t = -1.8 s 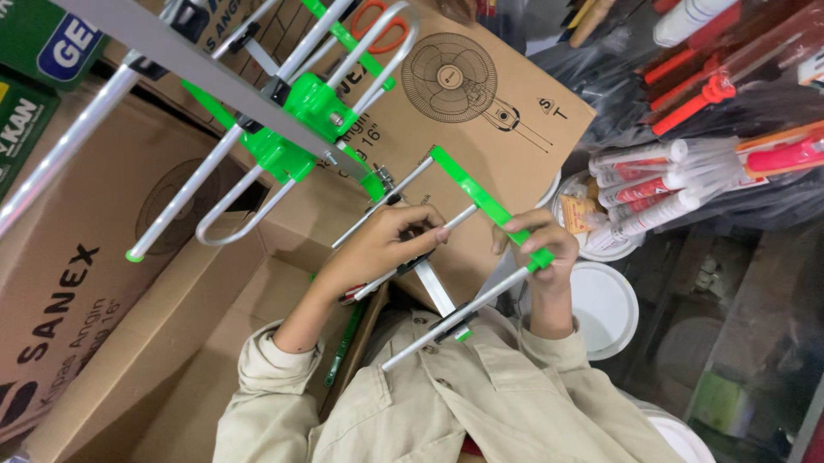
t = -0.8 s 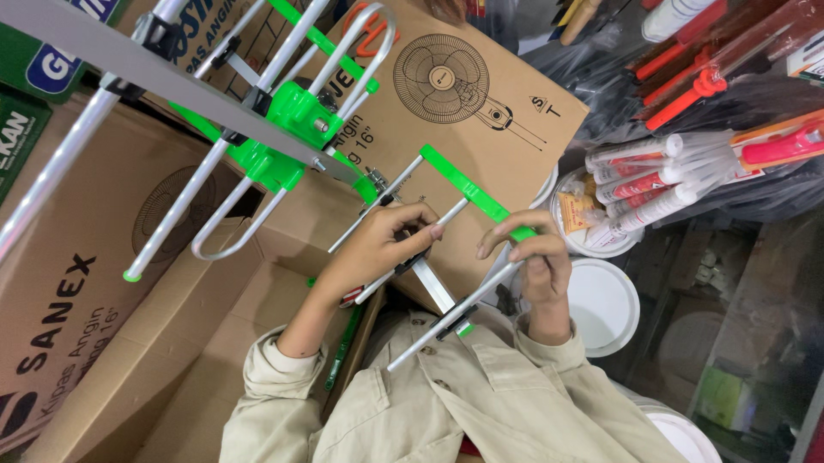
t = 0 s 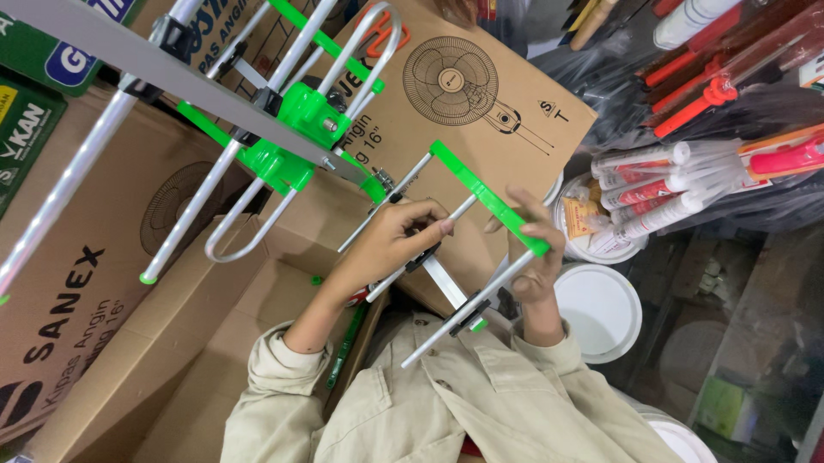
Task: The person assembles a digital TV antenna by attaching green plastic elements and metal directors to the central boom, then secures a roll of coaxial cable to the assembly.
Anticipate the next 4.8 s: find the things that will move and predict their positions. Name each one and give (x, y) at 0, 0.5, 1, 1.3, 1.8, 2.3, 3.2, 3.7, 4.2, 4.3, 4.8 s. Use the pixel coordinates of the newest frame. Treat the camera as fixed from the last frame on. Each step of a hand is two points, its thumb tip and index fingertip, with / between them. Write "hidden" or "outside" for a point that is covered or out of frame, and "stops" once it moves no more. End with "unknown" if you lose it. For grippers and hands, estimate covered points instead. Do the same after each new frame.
silver and green TV antenna: (303, 138) (298, 140) (292, 149) (291, 151) (288, 149) (293, 144) (309, 123) (310, 122) (311, 119) (312, 119) (315, 113)
green plastic end strip: (489, 198) (490, 195) (487, 194) (487, 196) (488, 188) (493, 178) (493, 178) (496, 170) stops
left hand: (446, 226)/(442, 234) (449, 226)/(444, 232) (448, 227)/(444, 233) (448, 229)/(441, 237) (423, 202)/(436, 205) (345, 193)/(318, 171) (394, 176)/(360, 144) (396, 171)/(363, 143) stops
right hand: (526, 282)/(526, 226) (476, 222)/(481, 172) (454, 209)/(464, 166) (461, 211)/(464, 175) (462, 202)/(463, 169) (469, 182)/(466, 157) (466, 182)/(467, 158) (456, 190)/(472, 143) (457, 192)/(466, 138) (457, 193)/(466, 138) (456, 193)/(472, 133)

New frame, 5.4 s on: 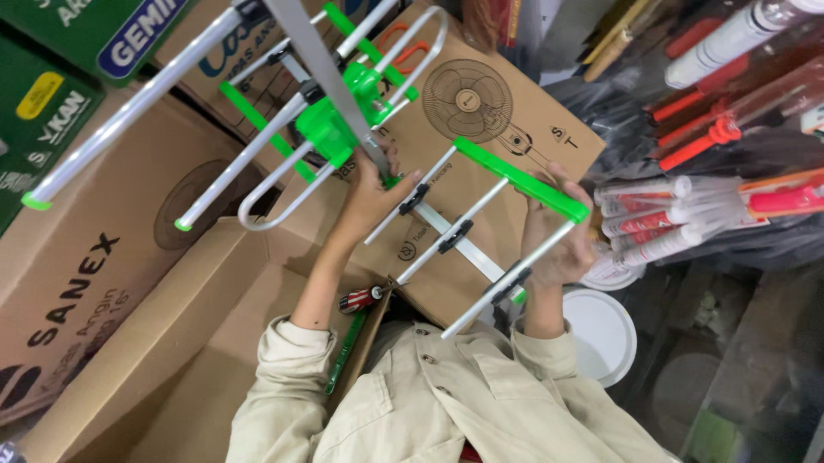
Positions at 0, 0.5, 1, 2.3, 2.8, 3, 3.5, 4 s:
right hand: (582, 241)/(571, 182) (565, 239)/(559, 200) (562, 235)/(544, 179) (560, 208)/(522, 175) (568, 238)/(517, 167) (567, 244)/(515, 165) (561, 231)/(523, 160) (576, 243)/(529, 165)

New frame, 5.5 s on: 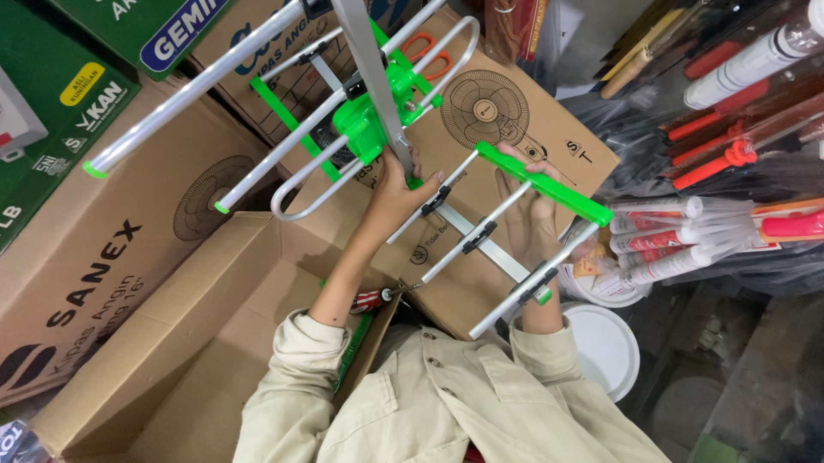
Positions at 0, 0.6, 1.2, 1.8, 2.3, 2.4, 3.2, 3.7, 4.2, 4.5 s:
silver and green TV antenna: (376, 116) (377, 116) (375, 116) (373, 115) (377, 112) (377, 112) (375, 112) (428, 109) (393, 126) (395, 108)
green plastic end strip: (545, 183) (545, 184) (544, 187) (545, 177) (548, 177) (548, 177) (546, 175) (605, 159) (549, 164) (549, 163)
left hand: (441, 176)/(411, 150) (443, 177)/(411, 149) (441, 178)/(409, 154) (441, 176)/(410, 152) (442, 173)/(411, 148) (442, 174)/(410, 148) (442, 173)/(410, 144) (481, 160)/(454, 141) (449, 172)/(415, 136) (445, 171)/(417, 144)
right hand: (599, 252)/(527, 162) (571, 211)/(503, 149) (566, 195)/(498, 143) (591, 236)/(565, 175) (597, 226)/(587, 168) (588, 238)/(600, 174) (617, 230)/(597, 188) (417, 316)/(410, 306) (371, 349)/(357, 353) (359, 337)/(354, 332)

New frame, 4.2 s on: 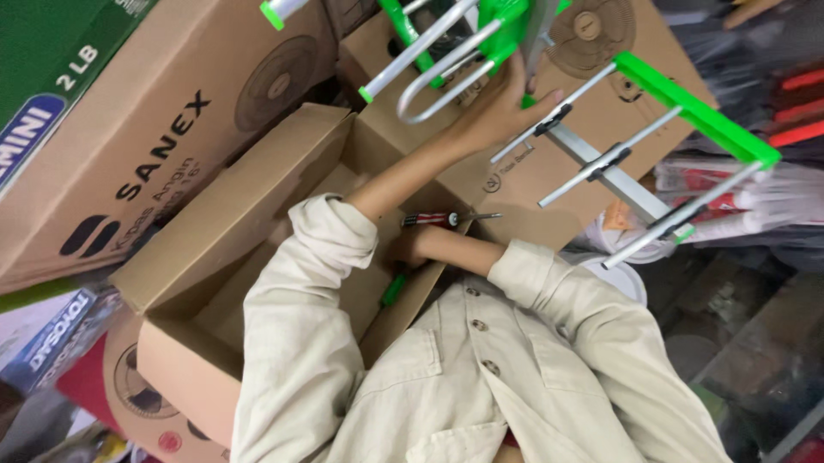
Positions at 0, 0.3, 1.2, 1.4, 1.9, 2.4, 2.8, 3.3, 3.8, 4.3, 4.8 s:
silver and green TV antenna: (512, 23) outside (512, 21) (513, 20) (510, 27) (523, 33) (518, 43) stops
green plastic end strip: (697, 109) (689, 109) (699, 103) (698, 102) (696, 98) (709, 101) (701, 65) stops
green plastic end strip: (397, 283) (403, 254) (533, 239) (542, 244) (562, 240) (608, 237) (612, 225) (602, 219) (607, 219) stops
left hand: (565, 97)/(532, 43) (556, 94)/(528, 54) (564, 99)/(536, 78) (565, 97)/(536, 78) (561, 97)/(534, 77) (548, 153)/(560, 41) (559, 149)/(527, 74) (556, 148)/(526, 72) (557, 148)/(522, 64) (559, 149)/(530, 81) (558, 152)/(523, 74)
right hand: (408, 270)/(392, 271) (408, 257)/(403, 251) (550, 233)/(524, 231) (526, 261)/(526, 231) (548, 256)/(551, 230) (586, 241)/(598, 227) (589, 229)/(605, 216) (573, 220)/(599, 212) (578, 222)/(604, 214) stops

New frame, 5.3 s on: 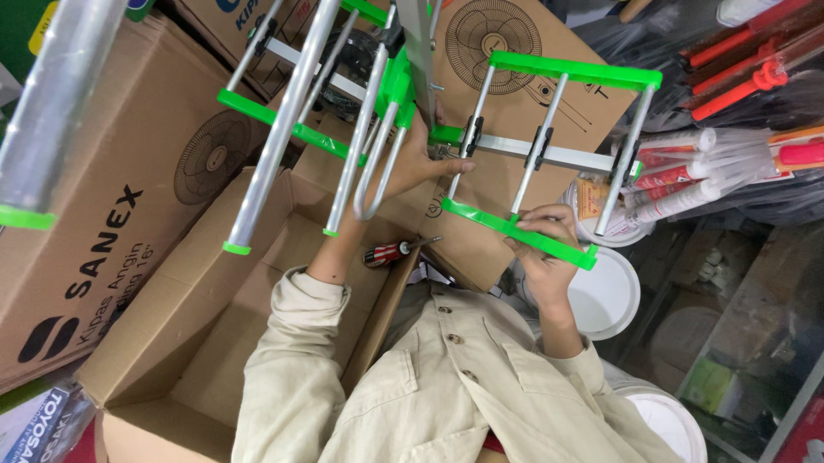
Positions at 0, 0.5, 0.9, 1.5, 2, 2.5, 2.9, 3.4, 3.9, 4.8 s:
left hand: (470, 173)/(425, 107) (471, 173)/(423, 104) (471, 174)/(431, 111) (473, 175)/(428, 110) (473, 177)/(428, 105) (472, 178)/(433, 112) (472, 173)/(441, 113) (465, 176)/(440, 107) (463, 175)/(437, 110) (464, 176)/(440, 117)
right hand: (506, 236)/(522, 225) (514, 241)/(525, 227) (516, 242)/(525, 229) (520, 235)/(529, 220) (517, 236)/(528, 224) (529, 227)/(551, 214) (578, 235)/(637, 214) (579, 254)/(582, 224) (507, 237)/(592, 222) (493, 230)/(546, 193)

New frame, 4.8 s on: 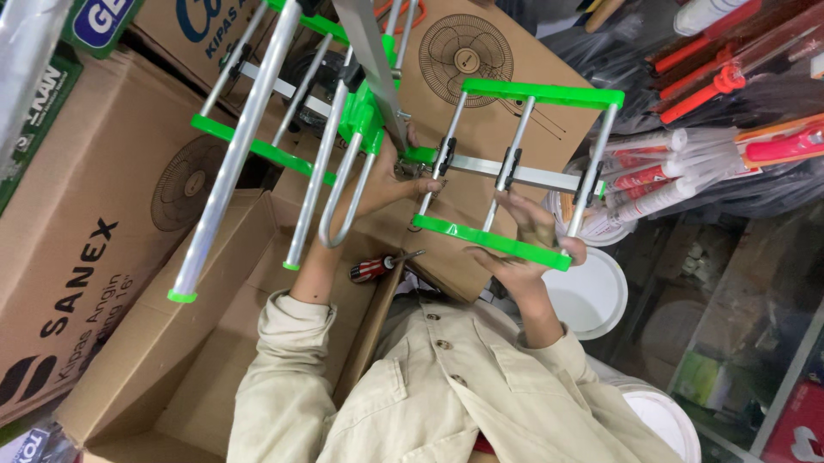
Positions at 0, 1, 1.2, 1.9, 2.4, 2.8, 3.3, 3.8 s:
silver and green TV antenna: (369, 111) (373, 119) (371, 119) (366, 112) (354, 108) (353, 119) stops
green plastic end strip: (543, 93) (541, 96) (544, 88) (537, 88) (534, 87) (533, 127) (534, 131) (538, 125)
green plastic end strip: (492, 240) (491, 238) (495, 237) (490, 233) (480, 235) (455, 266) (451, 269) (460, 268)
left hand: (438, 192)/(412, 137) (438, 178)/(413, 142) (435, 180)/(412, 142) (436, 173)/(411, 137) (428, 175)/(407, 131) (422, 194)/(400, 147) (421, 191)/(400, 146) (428, 189)/(405, 147)
right hand: (470, 243)/(516, 205) (466, 234)/(512, 217) (469, 233)/(525, 210) (470, 235)/(557, 192) (495, 267)/(582, 213) (524, 243)/(550, 225) (529, 259)/(568, 234) (577, 233)/(609, 134)

